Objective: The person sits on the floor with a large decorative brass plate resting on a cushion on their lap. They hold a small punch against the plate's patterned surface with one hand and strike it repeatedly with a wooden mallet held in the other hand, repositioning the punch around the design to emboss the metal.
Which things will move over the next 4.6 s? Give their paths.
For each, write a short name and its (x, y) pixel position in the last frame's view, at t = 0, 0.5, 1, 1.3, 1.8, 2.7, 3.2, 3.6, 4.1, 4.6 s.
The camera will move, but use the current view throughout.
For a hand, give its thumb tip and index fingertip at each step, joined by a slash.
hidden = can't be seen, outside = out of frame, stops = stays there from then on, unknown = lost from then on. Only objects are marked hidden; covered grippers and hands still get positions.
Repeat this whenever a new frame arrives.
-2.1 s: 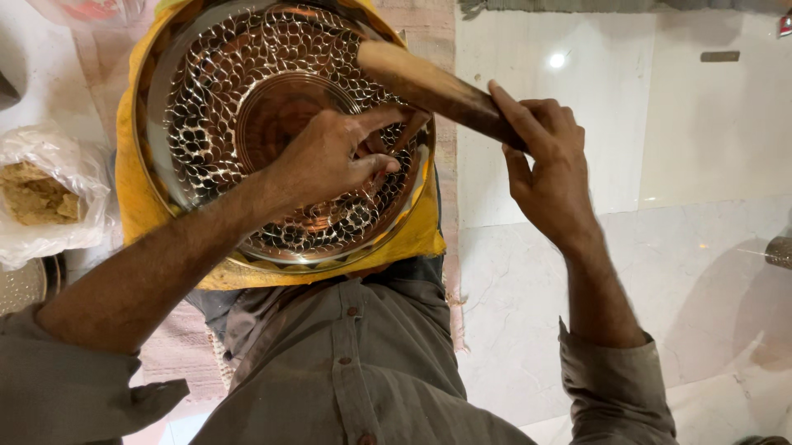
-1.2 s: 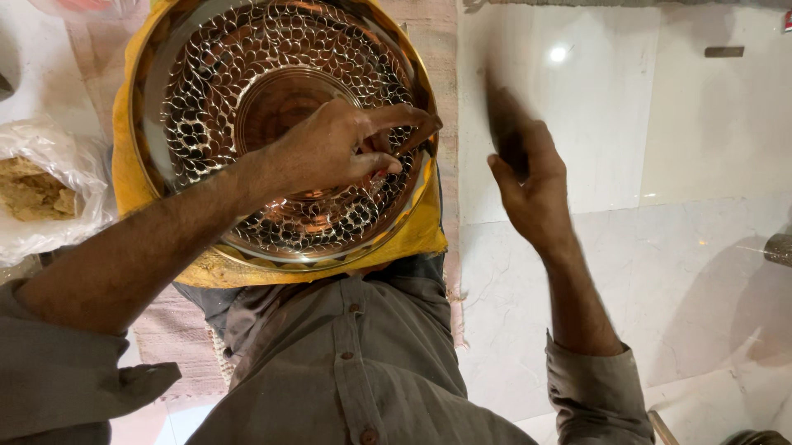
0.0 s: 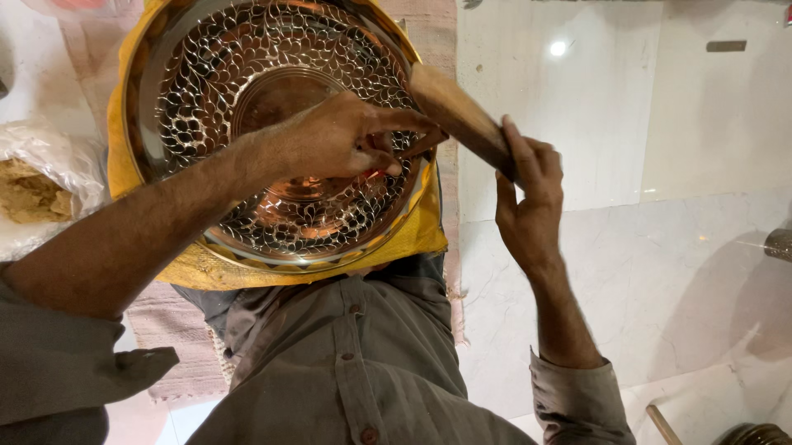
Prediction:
wooden mallet stick: (465, 121) (462, 116) (454, 55) (451, 58) (430, 69) (495, 61) (540, 59) (553, 68) (524, 69) (511, 89)
small metal punch: (421, 146) (396, 115) (388, 121) (391, 120) (396, 125) (393, 125) (392, 128) (398, 129) stops
left hand: (403, 159)/(452, 119) (395, 138)/(417, 87) (385, 146)/(403, 85) (385, 146)/(406, 91) (385, 158)/(396, 104) (384, 156)/(398, 100) (386, 157)/(405, 98) (391, 150)/(417, 92) (390, 153)/(420, 96) (388, 162)/(416, 102)
right hand: (499, 169)/(507, 126) (493, 180)/(503, 127) (473, 124)/(485, 51) (487, 120)/(485, 50) (496, 128)/(486, 72) (484, 128)/(509, 58) (514, 126)/(547, 67) (512, 128)/(551, 58) (498, 139)/(525, 77) (494, 149)/(524, 88)

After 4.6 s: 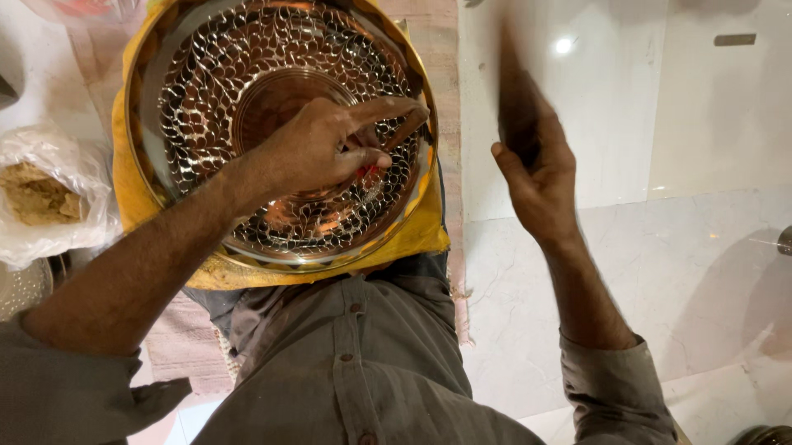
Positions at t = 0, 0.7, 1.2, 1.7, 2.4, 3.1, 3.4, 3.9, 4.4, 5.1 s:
wooden mallet stick: (514, 87) (491, 85) (461, 51) (449, 127) (403, 109) (403, 44) (418, 42) (468, 47) (433, 71) (426, 109)
small metal punch: (405, 131) (365, 82) (244, 168) (202, 89) (347, 137) (369, 136) (371, 138) (377, 140) (380, 141) (383, 149)
left hand: (391, 162)/(418, 101) (373, 119)/(372, 39) (275, 175)/(231, 143) (228, 109)/(190, 70) (362, 162)/(351, 113) (368, 169)/(369, 114) (363, 167)/(370, 121) (366, 169)/(374, 123) (370, 171)/(381, 118) (359, 165)/(391, 116)
right hand: (498, 148)/(527, 85) (493, 166)/(513, 106) (439, 125)/(454, 116) (423, 197)/(447, 181) (459, 164)/(469, 131) (458, 120)/(463, 98) (447, 124)/(450, 106) (460, 133)/(467, 122) (474, 149)/(475, 139) (483, 158)/(486, 150)

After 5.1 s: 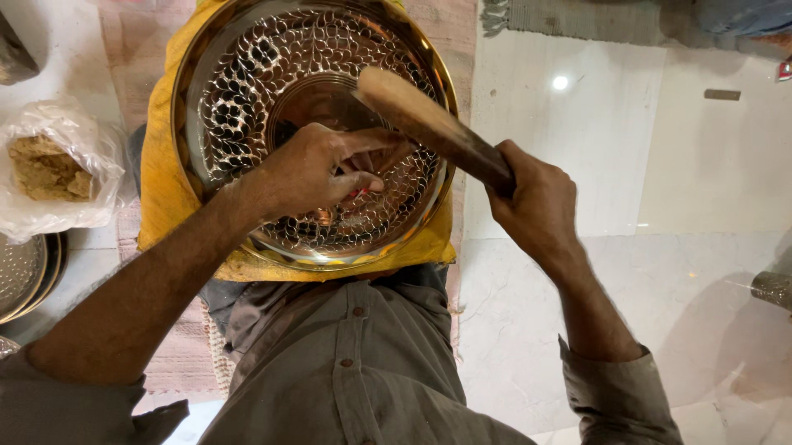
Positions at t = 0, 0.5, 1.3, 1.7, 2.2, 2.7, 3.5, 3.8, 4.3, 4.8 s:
wooden mallet stick: (436, 127) (428, 147) (371, 108) (378, 80) (382, 92) (389, 94) (414, 119) (412, 109) (459, 58) (426, 65)
small metal punch: (394, 161) (367, 156) (368, 155) (373, 154) (375, 155) (378, 157) (372, 149) (381, 144) (391, 143) (397, 145)
left hand: (369, 174)/(405, 130) (368, 180)/(375, 134) (364, 181)/(362, 135) (369, 183)/(366, 140) (372, 184)/(366, 136) (369, 188)/(370, 143) (365, 180)/(380, 124) (381, 176)/(390, 121) (388, 171)/(396, 119) (389, 173)/(400, 129)
right hand: (486, 179)/(489, 171) (490, 179)/(495, 168) (456, 125)/(449, 112) (449, 127)/(450, 108) (461, 131)/(456, 113) (459, 142)/(459, 130) (479, 166)/(483, 155) (470, 157)/(489, 148) (461, 125)/(467, 115) (466, 132)/(471, 118)

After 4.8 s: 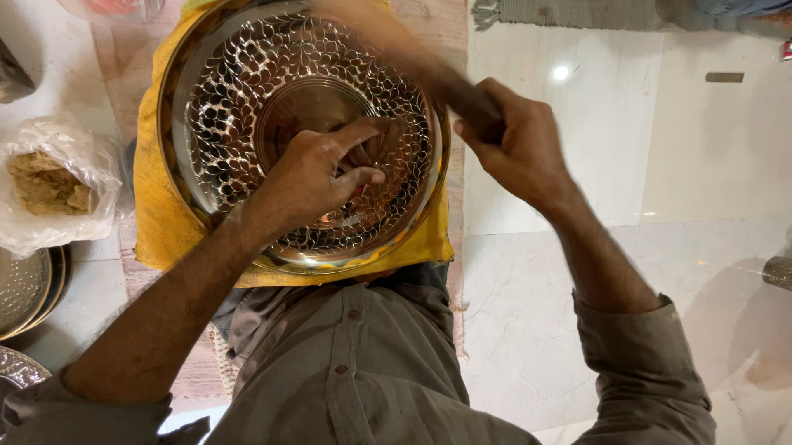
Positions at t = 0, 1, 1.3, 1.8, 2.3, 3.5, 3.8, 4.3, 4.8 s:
wooden mallet stick: (418, 62) (414, 94) (469, 88) (435, 120) (402, 103) (423, 38) (372, 66) (362, 107) (373, 102)
small metal punch: (391, 145) (392, 153) (392, 154) (385, 149) (365, 147) (365, 149) (369, 148) (370, 153) (377, 151)
left hand: (385, 173)/(394, 128) (385, 178)/(397, 130) (376, 179)/(397, 138) (378, 175)/(399, 125) (375, 174)/(366, 125) (357, 179)/(355, 131) (363, 179)/(361, 135) (364, 180)/(361, 131) (374, 179)/(376, 132)
right hand: (461, 128)/(466, 113) (467, 153)/(473, 138) (463, 152)/(470, 140) (478, 174)/(489, 163) (479, 135)/(487, 125) (423, 100)/(431, 92) (437, 118)/(424, 91) (452, 121)/(442, 109) (458, 124)/(453, 115)

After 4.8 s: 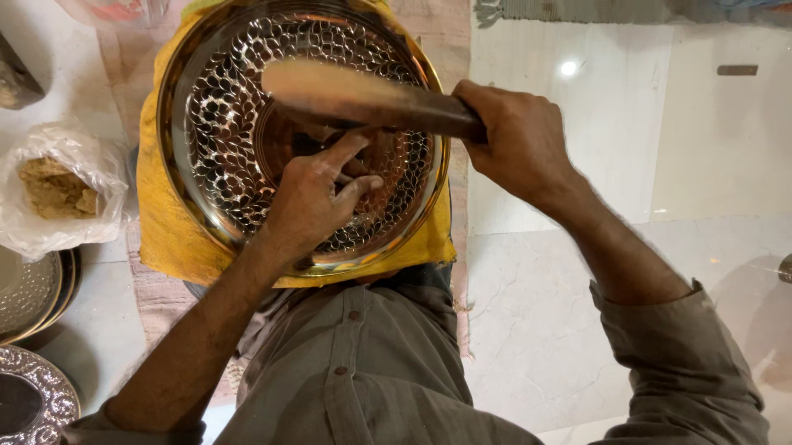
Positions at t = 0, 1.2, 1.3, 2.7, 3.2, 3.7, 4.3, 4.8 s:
wooden mallet stick: (376, 103) (420, 118) (502, 83) (530, 111) (417, 136) (444, 55) (514, 57) (399, 126)
small metal punch: (380, 152) (390, 159) (392, 156) (399, 164) (356, 154) (363, 156) stops
left hand: (377, 180)/(379, 133) (382, 185)/(395, 136) (381, 188)/(395, 137) (373, 189)/(404, 145) (363, 187)/(356, 137) (363, 186)/(355, 135) (362, 186)/(357, 136) (367, 190)/(355, 143)
right hand: (461, 124)/(456, 115) (481, 161)/(482, 154) (466, 159)/(476, 148) (482, 177)/(494, 176) (488, 167)/(493, 160) (451, 127)/(456, 123) (467, 117)/(475, 109) (476, 156)/(474, 147)

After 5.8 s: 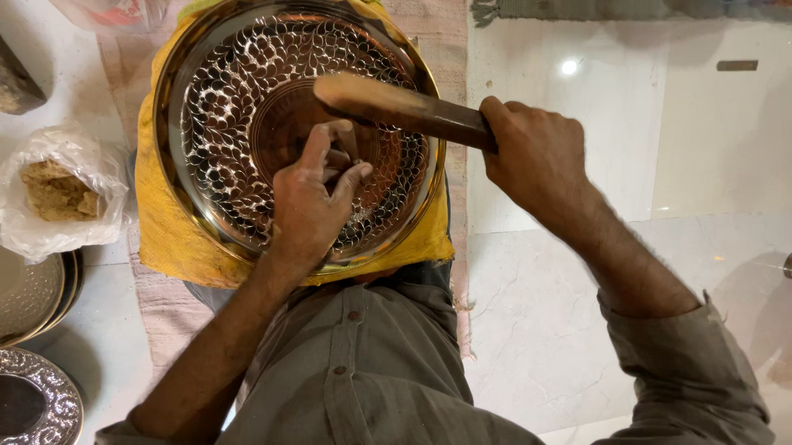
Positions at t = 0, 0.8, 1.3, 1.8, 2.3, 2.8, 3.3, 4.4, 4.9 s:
wooden mallet stick: (406, 110) (360, 41) (374, 42) (358, 83) (364, 68) (387, 55) (452, 59) (381, 87) (357, 93)
left hand: (367, 163)/(354, 133) (366, 169)/(355, 125) (357, 168)/(356, 129) (367, 164)/(367, 126) (366, 167)/(365, 122) (374, 165)/(371, 117) (377, 174)/(380, 124) (371, 154)/(369, 104) (367, 159)/(372, 113)
right hand: (488, 129)/(497, 125) (423, 97)/(428, 72) (435, 93)/(436, 79) (446, 96)/(445, 86) (447, 99)/(447, 87) (448, 113)/(450, 93) (453, 134)/(460, 122) (471, 79)/(469, 71) (444, 96)/(444, 90)

